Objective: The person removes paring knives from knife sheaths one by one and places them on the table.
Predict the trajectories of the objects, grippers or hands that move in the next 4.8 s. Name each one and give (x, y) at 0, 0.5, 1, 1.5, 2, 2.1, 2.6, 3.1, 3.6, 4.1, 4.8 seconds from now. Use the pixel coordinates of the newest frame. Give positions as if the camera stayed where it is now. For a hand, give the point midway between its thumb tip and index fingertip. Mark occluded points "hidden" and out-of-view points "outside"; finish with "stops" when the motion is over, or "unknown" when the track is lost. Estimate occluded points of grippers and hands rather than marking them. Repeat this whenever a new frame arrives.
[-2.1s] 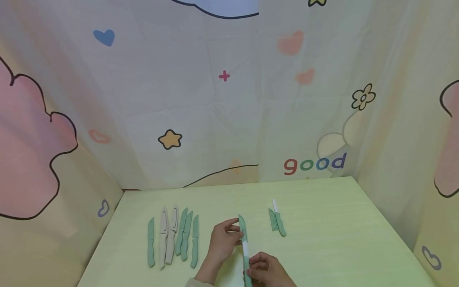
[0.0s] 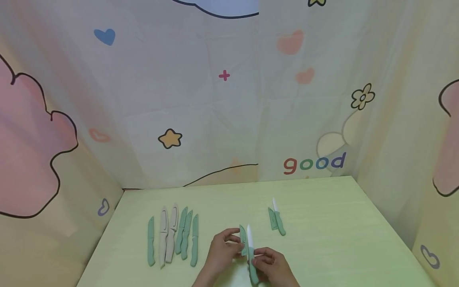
green paring knife with white blade: (252, 253) (252, 248) (250, 243) (251, 239) (252, 238) (252, 238) (255, 235) (258, 231) (260, 227) (259, 223) (259, 219)
green knife sheath: (244, 240) (245, 242) (245, 242) (246, 243) (246, 243) (246, 243) (248, 240) (250, 235) (253, 231) (255, 225) (254, 221)
left hand: (244, 231) (245, 232) (244, 232) (245, 233) (246, 233) (247, 234) (248, 235) (249, 231) (252, 227) (254, 221) (254, 222)
right hand: (251, 249) (252, 244) (251, 242) (252, 238) (252, 237) (253, 237) (254, 236) (259, 234) (260, 228) (261, 223) (260, 220)

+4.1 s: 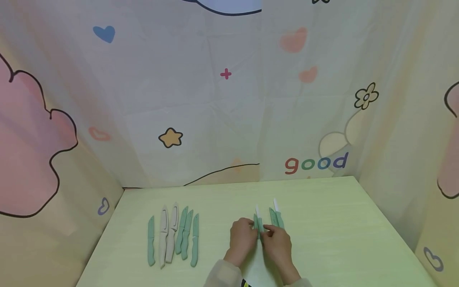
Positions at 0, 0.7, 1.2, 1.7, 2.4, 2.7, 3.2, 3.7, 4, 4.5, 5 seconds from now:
left hand: (255, 221) (254, 222) (256, 219) (255, 219) (246, 222) (239, 225) (226, 234) (203, 233) (201, 236) stops
right hand: (262, 223) (261, 220) (262, 220) (262, 218) (250, 223) (242, 227) (229, 235) (213, 238) (208, 242) (204, 245) (208, 243)

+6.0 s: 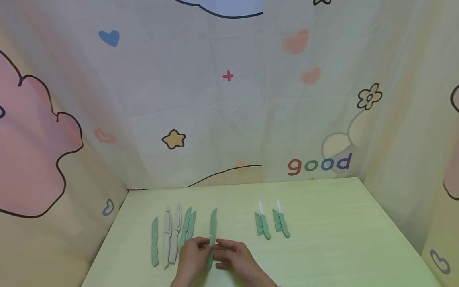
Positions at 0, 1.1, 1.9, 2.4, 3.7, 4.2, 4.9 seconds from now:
green paring knife with white blade: (212, 241) (231, 238) (240, 238) (244, 238) (248, 242) (245, 245) (246, 248)
green knife sheath: (213, 222) (230, 218) (238, 219) (242, 219) (246, 222) (243, 225) (243, 228)
left hand: (214, 237) (234, 235) (241, 235) (246, 236) (247, 230) (243, 218) (244, 220)
right hand: (218, 239) (234, 234) (242, 233) (246, 234) (249, 238) (248, 240) (245, 245)

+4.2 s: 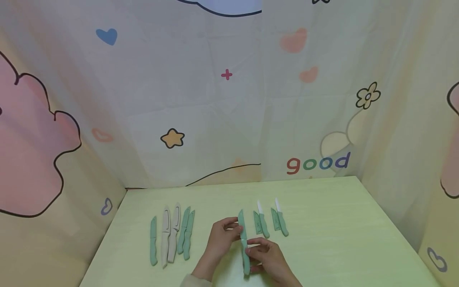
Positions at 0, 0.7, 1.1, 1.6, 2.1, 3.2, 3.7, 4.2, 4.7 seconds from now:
green paring knife with white blade: (244, 244) (244, 247) (244, 247) (244, 250) (244, 254) (244, 261) (248, 256) (249, 251) (251, 246)
green knife sheath: (242, 224) (242, 227) (243, 227) (242, 227) (240, 225) (232, 220) (235, 229) (239, 237) (243, 242)
left hand: (242, 217) (243, 219) (243, 219) (241, 218) (241, 217) (233, 212) (236, 221) (240, 227) (244, 233)
right hand: (246, 239) (244, 244) (244, 245) (244, 248) (243, 253) (244, 259) (246, 252) (248, 244) (250, 239)

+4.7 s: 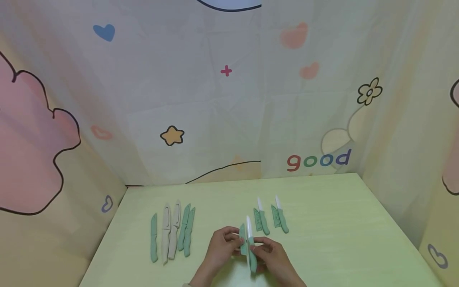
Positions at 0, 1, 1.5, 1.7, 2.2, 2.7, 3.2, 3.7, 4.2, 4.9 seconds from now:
green paring knife with white blade: (251, 243) (252, 237) (252, 234) (251, 232) (249, 231) (248, 229) (248, 228) (247, 226) (244, 224) (244, 220)
green knife sheath: (243, 239) (246, 245) (246, 246) (246, 246) (243, 245) (240, 236) (241, 233) (240, 231) (240, 228) (238, 224)
right hand: (250, 236) (252, 234) (251, 231) (251, 229) (249, 228) (248, 230) (248, 229) (247, 227) (246, 226) (244, 224)

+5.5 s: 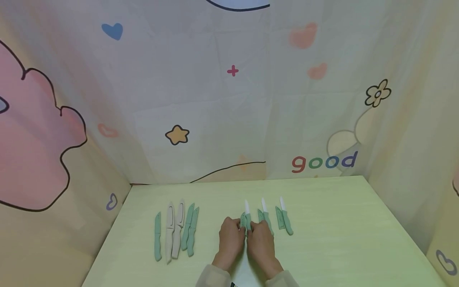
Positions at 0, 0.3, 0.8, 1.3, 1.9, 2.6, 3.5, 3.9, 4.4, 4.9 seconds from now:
green paring knife in sheath: (192, 231) (192, 231) (192, 231) (192, 231) (193, 228) (199, 230) (206, 236) (211, 234) (220, 235) (227, 236)
left hand: (243, 224) (242, 221) (226, 221) (210, 227) (207, 229) (205, 230) (206, 228) (212, 226) (221, 227) (228, 229)
right hand: (250, 221) (250, 220) (238, 224) (220, 233) (216, 236) (212, 235) (215, 236) (219, 232) (226, 232) (228, 233)

